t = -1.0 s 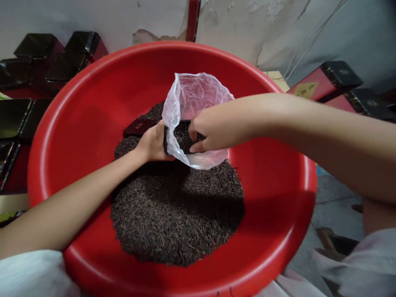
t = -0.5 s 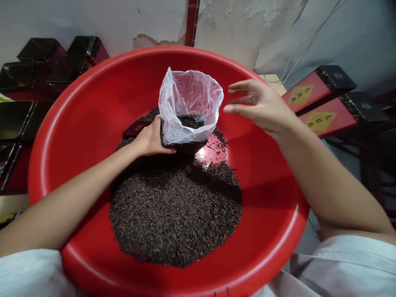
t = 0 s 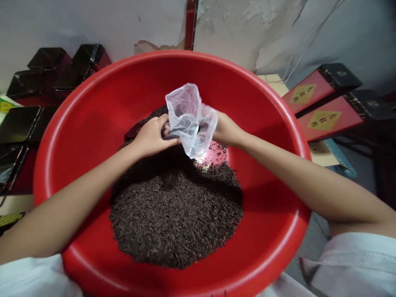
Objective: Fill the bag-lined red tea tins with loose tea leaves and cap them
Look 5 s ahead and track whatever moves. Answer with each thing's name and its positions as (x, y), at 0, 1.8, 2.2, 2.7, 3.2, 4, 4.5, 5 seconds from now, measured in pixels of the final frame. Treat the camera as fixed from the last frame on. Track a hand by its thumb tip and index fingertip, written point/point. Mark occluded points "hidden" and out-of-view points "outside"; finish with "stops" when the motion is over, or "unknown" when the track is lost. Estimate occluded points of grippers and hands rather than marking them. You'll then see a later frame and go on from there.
black tin lid: (135, 132) (135, 132) (135, 132) (135, 132) (135, 132) (135, 132) (135, 132) (143, 130)
clear plastic liner bag: (191, 120) (195, 120) (195, 125) (185, 128) (187, 132) (185, 130) (182, 129) (176, 131)
left hand: (178, 140)/(169, 130) (174, 135)/(179, 113) (186, 143)/(185, 143) (183, 138)/(176, 124) (185, 131)/(178, 142) (189, 147)/(184, 129) (179, 150)/(179, 128) (157, 138)/(148, 132)

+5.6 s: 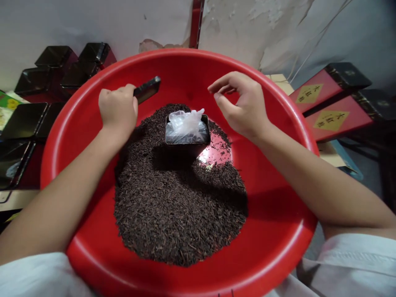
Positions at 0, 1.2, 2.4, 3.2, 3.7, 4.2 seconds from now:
black tin lid: (144, 90) (181, 126) (187, 130) (186, 127) (188, 122) (187, 123)
right hand: (215, 95)/(207, 90) (172, 150)/(183, 108) (187, 127)/(197, 119) (184, 128)/(193, 114) (183, 148)/(186, 108) (179, 151)/(180, 111)

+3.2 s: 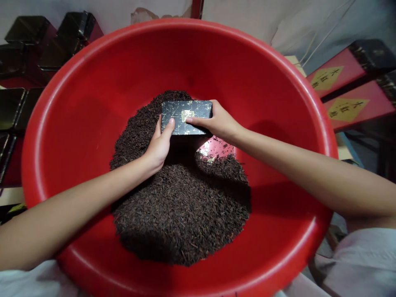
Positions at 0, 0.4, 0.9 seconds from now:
left hand: (171, 116)/(168, 111) (190, 139)/(174, 102) unknown
right hand: (185, 119)/(194, 103) (183, 141)/(186, 96) (179, 145)/(180, 98)

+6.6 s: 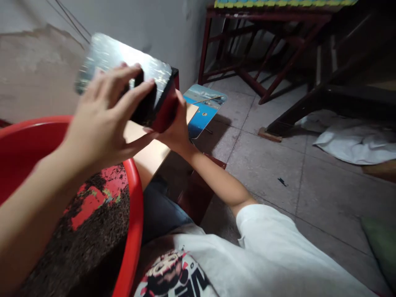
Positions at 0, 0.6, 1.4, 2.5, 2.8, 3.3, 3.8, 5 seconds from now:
red tea tin: (155, 103) (153, 125) (160, 112) (165, 102) stops
black tin lid: (124, 76) (144, 105) (150, 92) (150, 86) (152, 92) stops
left hand: (171, 130)/(152, 80) (159, 118)/(151, 95) (159, 101)/(153, 85) (158, 104)/(155, 92) (50, 170)/(59, 158) unknown
right hand: (142, 123)/(167, 87) (155, 124)/(169, 110) (157, 119)/(172, 110) (153, 116)/(152, 114) (91, 131)/(89, 132) (77, 273)/(78, 257) outside outside

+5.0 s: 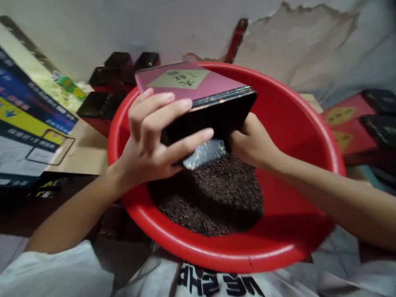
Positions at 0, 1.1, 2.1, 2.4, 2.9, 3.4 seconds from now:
red tea tin: (192, 103) (218, 115) (210, 119) (211, 110) stops
black tin lid: (205, 153) (176, 118) hidden hidden hidden hidden
clear plastic liner bag: hidden (212, 120) (213, 117) (205, 125) (209, 125) (224, 123)
left hand: (196, 153)/(194, 132) (171, 116)/(170, 116) (215, 103)/(214, 113) (195, 97)/(200, 90) (187, 125)/(197, 106) (197, 139)/(202, 107)
right hand: (223, 126)/(211, 124) (227, 129)/(229, 120) (221, 132)/(219, 117) (220, 127)/(227, 107) (215, 127)/(216, 135) (237, 111)/(239, 120)

